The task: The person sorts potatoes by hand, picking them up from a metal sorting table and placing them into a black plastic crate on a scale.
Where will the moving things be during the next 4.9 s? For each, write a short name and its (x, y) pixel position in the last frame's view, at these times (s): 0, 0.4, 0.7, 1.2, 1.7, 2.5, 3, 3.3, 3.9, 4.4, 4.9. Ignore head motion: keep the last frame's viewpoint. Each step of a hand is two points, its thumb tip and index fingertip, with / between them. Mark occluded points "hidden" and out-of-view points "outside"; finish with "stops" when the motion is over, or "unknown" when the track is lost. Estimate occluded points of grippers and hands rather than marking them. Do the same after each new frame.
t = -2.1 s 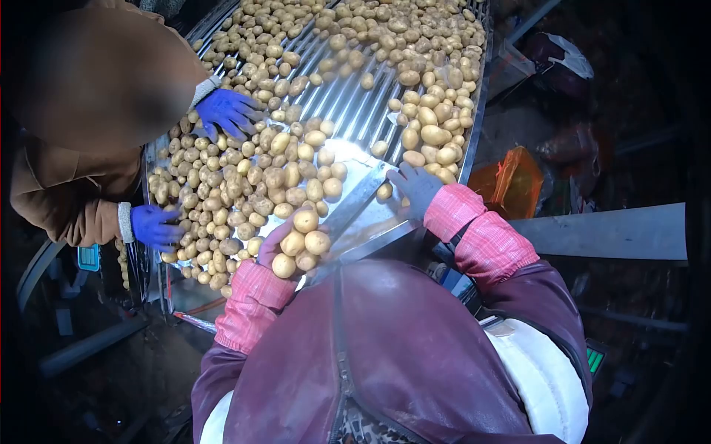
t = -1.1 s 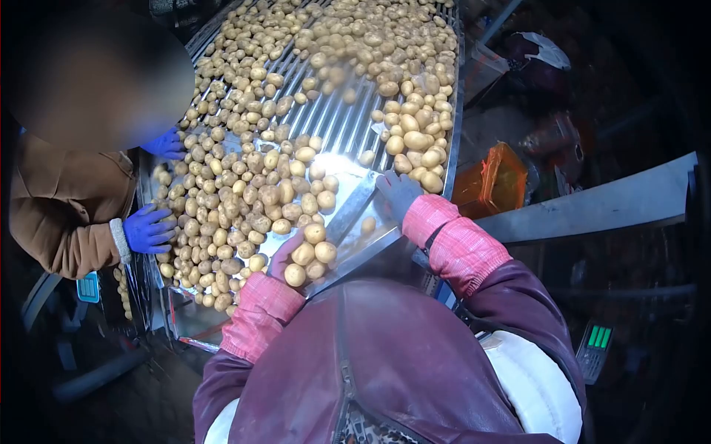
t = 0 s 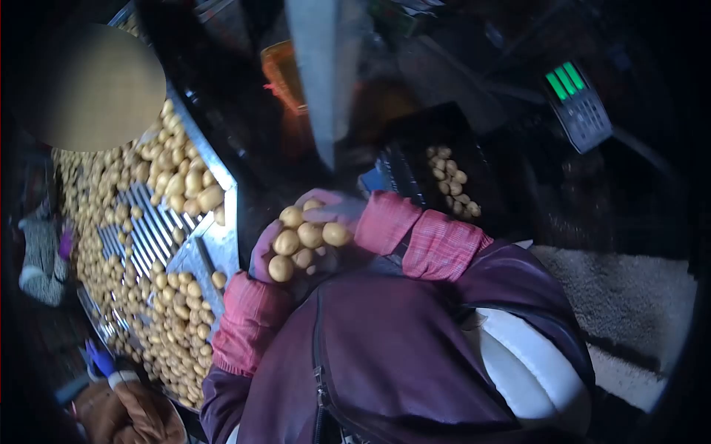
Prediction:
handful of yellow potatoes: (303, 238) (410, 174) (444, 170) (444, 170) (444, 170) (444, 170) hidden hidden hidden hidden hidden
left hand: (281, 220)/(315, 214) (407, 144)/(426, 150) (382, 151)/(391, 147) (220, 270)/(206, 263) (223, 290)/(210, 285) (229, 285)/(217, 277) (226, 301)/(217, 301) (215, 315)/(202, 308) (179, 311)/(172, 306) (166, 312)/(161, 306) (167, 314)/(164, 306)
right hand: (307, 215)/(298, 216) (453, 165)/(445, 159) (452, 180)/(449, 178) (390, 169)/(393, 157) (343, 192)/(345, 177) (294, 213)/(295, 212) (221, 254)/(214, 242) (165, 261)/(155, 255) (117, 180)/(108, 160) (128, 216)/(114, 197) (119, 197)/(107, 195)

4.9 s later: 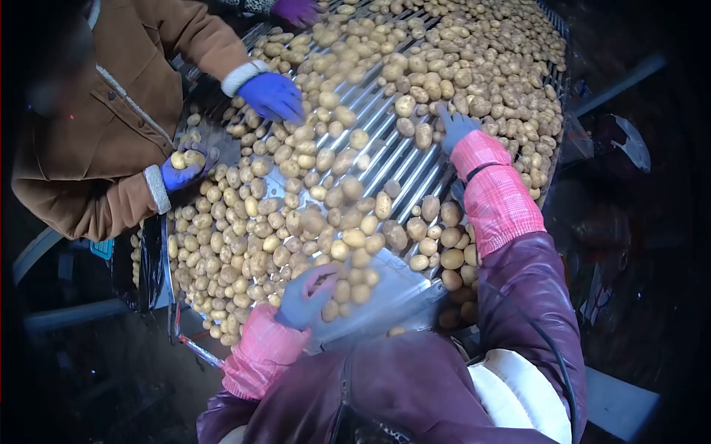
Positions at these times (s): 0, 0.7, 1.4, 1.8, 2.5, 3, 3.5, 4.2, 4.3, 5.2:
handful of yellow potatoes: hidden (318, 274) (322, 305) (316, 334) (303, 342) (299, 338) (305, 340) (306, 325) (305, 325) (328, 340)
dark brown potato: (394, 234) (394, 234) (394, 234) (394, 234) (395, 234) (398, 248) (325, 327) (322, 317) (321, 317) (341, 346)
left hand: (333, 285)/(335, 267) (316, 247)/(330, 240) (315, 282)/(338, 271) (308, 323)/(325, 300) (281, 316)/(313, 316) (275, 313)/(308, 312) (280, 314)/(315, 312) (273, 294)/(317, 296) (273, 292)/(317, 293) (314, 307)/(344, 302)
right hand: (439, 133)/(436, 106) (391, 114)/(397, 95) (375, 407)/(330, 395) outside (399, 255)/(401, 221) (398, 271)/(394, 230) (396, 280)/(393, 257) (433, 194)/(431, 164) (465, 194)/(457, 165) (346, 346)/(332, 329)

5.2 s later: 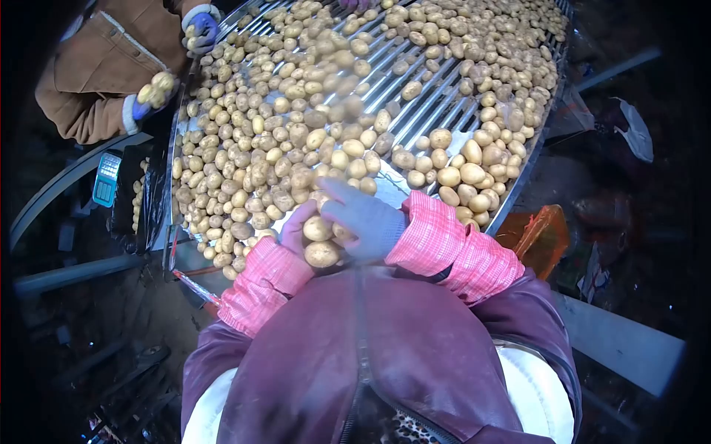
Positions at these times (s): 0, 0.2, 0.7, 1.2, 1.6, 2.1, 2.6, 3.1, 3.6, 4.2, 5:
handful of yellow potatoes: (323, 239) (328, 235) (289, 260) (295, 247) (286, 249) (280, 250) (278, 253) (277, 255) (279, 258) (280, 231) (422, 286)
dark brown potato: (335, 240) (340, 247) (286, 277) (282, 268) (258, 272) (258, 257) (260, 250) (259, 233) (264, 226) (276, 230) (469, 359)
small handful of potatoes: hidden hidden hidden hidden hidden hidden hidden hidden (326, 34) (352, 119) (502, 381)
left hand: (312, 199)/(342, 198) (308, 211)/(344, 212) (234, 256)/(276, 238) (236, 247)/(272, 229) (217, 248)/(253, 233) (213, 234)/(258, 221) (229, 234)/(253, 217) (241, 221)/(257, 204) (228, 209)/(256, 198) (237, 208)/(274, 192) (488, 335)/(487, 342)
right hand: (341, 239)/(328, 216) (368, 210)/(356, 178) (432, 148)/(430, 128) (284, 250)/(285, 226) (256, 185)/(247, 169) (281, 206)/(270, 186) (284, 173)/(278, 149) (333, 70)/(345, 61) (322, 36)/(328, 33) (369, 121)/(369, 99) (504, 362)/(498, 355)

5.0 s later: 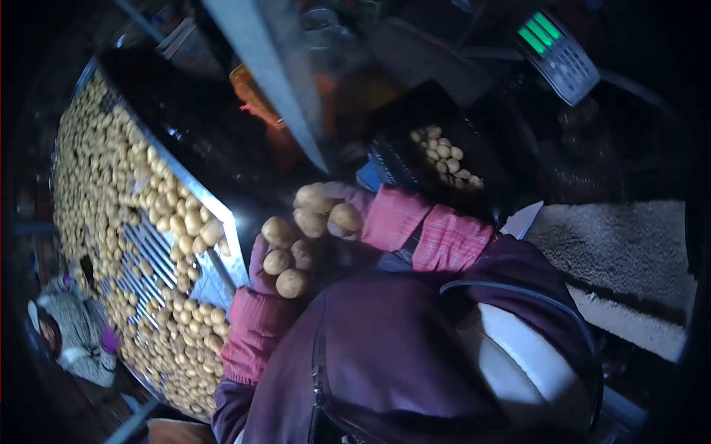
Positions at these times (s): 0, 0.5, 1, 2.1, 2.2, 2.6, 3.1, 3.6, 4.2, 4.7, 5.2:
handful of yellow potatoes: (286, 256) (408, 151) (442, 143) (442, 143) (442, 143) (442, 143) hidden hidden hidden hidden hidden
small handful of potatoes: (322, 211) (483, 155) (473, 177) (476, 177) (476, 177) (476, 177) hidden hidden hidden hidden hidden
left hand: (276, 228)/(296, 216) (393, 134)/(410, 141) (366, 160)/(389, 167) (290, 207)/(321, 203) (283, 212)/(316, 208) (245, 258)/(267, 241) (233, 338)/(239, 318) (242, 372)/(226, 376) (247, 376)/(230, 375) (233, 389)/(220, 392) (260, 363)/(235, 365)
right hand: (317, 192)/(307, 203) (479, 133)/(463, 143) (460, 170)/(456, 167) (370, 156)/(362, 150) (340, 182)/(336, 180) (279, 224)/(273, 225) (209, 231)/(201, 224) (212, 273)/(195, 270) (213, 270)/(199, 269) stops

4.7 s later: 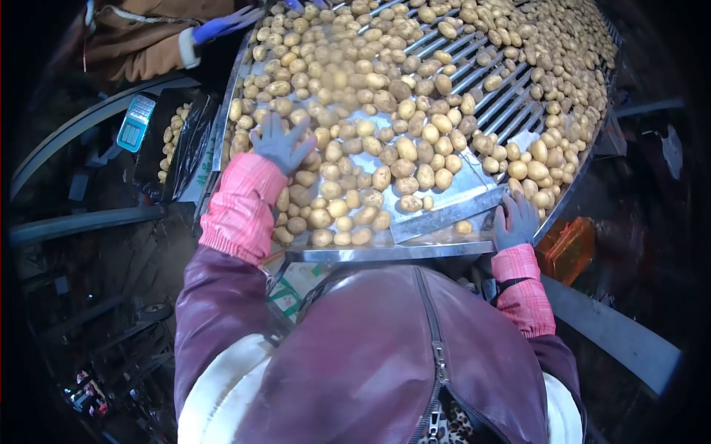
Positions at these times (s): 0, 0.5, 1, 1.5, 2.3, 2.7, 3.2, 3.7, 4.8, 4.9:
left hand: (315, 146)/(304, 117) (389, 234)/(387, 193) (338, 195)/(331, 169) (362, 231)/(348, 201) (360, 232)/(347, 203) (369, 231)/(353, 195) (297, 218)/(276, 196) (352, 234)/(338, 208) (356, 236)/(356, 220) (350, 233)/(348, 218)
right hand: (500, 211)/(507, 197) (499, 212)/(505, 200) (435, 187)/(435, 154) (374, 172)/(359, 143) (447, 105)/(457, 82) (419, 192)/(410, 159) (436, 203)/(430, 168) (394, 208)/(372, 183) (357, 168)/(338, 153) (354, 164)/(339, 147)

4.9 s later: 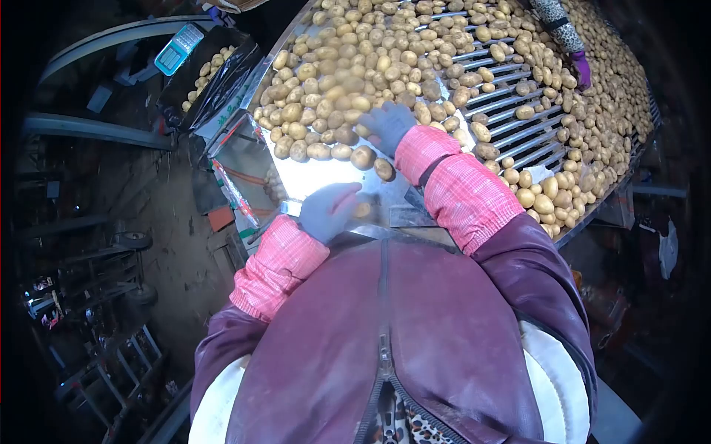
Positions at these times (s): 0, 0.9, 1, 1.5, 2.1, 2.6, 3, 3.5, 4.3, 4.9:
handful of yellow potatoes: (362, 209) (362, 194) (362, 194) (361, 193) (363, 196) (390, 200) (364, 193) (361, 191) (353, 189) (343, 190)
brownish potato: hidden hidden hidden hidden (511, 175) (490, 164) (467, 153) (482, 159) (369, 189) (354, 194)
left hand: (352, 199)/(354, 186) (372, 177)/(383, 175) (373, 178)/(383, 174) (370, 174)/(380, 170) (372, 178)/(383, 174) (397, 185)/(411, 182) (364, 162)/(389, 174) (356, 156)/(383, 174) (337, 150)/(376, 164) (327, 155)/(365, 154)
right hand: (375, 141)/(366, 121) (439, 185)/(447, 154) (428, 193)/(431, 160) (437, 145)/(444, 123) (512, 185)/(510, 161) (475, 170)/(480, 147) (456, 154)/(460, 147) (490, 150)/(477, 148) (417, 113)/(417, 111) (385, 154)/(381, 145)

